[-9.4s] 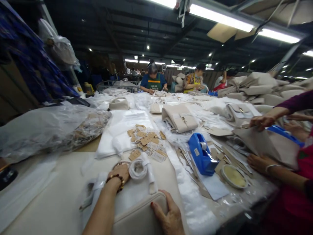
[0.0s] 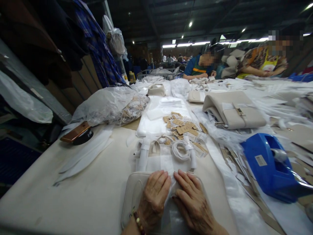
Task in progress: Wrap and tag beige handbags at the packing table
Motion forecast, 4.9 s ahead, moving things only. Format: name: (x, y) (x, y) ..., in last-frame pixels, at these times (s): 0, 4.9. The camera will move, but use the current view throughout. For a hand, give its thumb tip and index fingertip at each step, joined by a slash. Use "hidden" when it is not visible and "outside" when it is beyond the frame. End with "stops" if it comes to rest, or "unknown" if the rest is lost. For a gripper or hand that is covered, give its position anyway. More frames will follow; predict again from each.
beige handbag with wrapped straps: (167, 186) (162, 202)
translucent white wrapping strip: (170, 189) (162, 182)
right hand: (180, 196)/(175, 197) (197, 198)/(192, 200)

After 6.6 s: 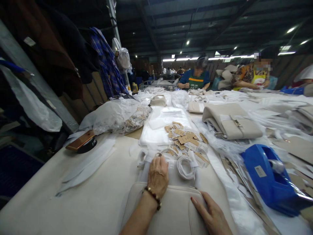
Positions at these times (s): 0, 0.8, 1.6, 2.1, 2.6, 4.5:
beige handbag with wrapped straps: (166, 199) (168, 201) (169, 205) (168, 206) (169, 208) (165, 202)
translucent white wrapping strip: hidden (172, 185) (171, 212) (171, 218) (177, 194) (171, 199)
left hand: (165, 165)/(166, 160) (174, 181)/(164, 168) (156, 209)/(168, 193) (158, 210)/(173, 184) (163, 189)/(170, 189) (164, 201)/(170, 192)
right hand: (194, 197)/(193, 193) (193, 198)/(191, 195) (194, 199)/(192, 196) (195, 198)/(192, 194) (195, 198)/(192, 195) (187, 204)/(181, 191)

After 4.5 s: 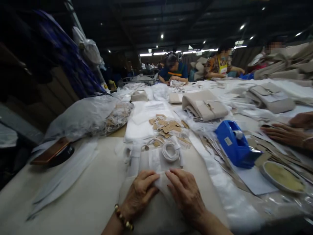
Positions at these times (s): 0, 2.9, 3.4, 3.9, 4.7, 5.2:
translucent white wrapping strip: (162, 183) (161, 232) (165, 233) (161, 221) (159, 187) (159, 188)
left hand: (156, 185)/(160, 176) (162, 232)/(167, 210) outside/(167, 207) (166, 234)/(167, 204) (162, 217)/(162, 217) (162, 213)/(158, 221)
right hand: (175, 181)/(168, 171) outside unknown

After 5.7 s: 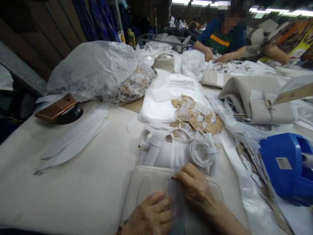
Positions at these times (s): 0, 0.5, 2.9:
left hand: (174, 222)/(173, 224) (176, 219)/(177, 215) (176, 200)/(181, 186)
right hand: (178, 175)/(178, 185) (177, 170)/(179, 182) outside

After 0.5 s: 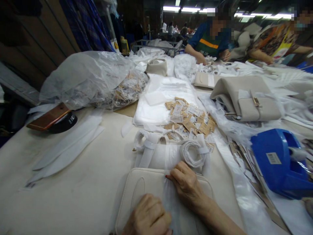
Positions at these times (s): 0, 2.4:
left hand: (169, 222)/(171, 218) (170, 203)/(175, 188)
right hand: (171, 172)/(173, 184) outside

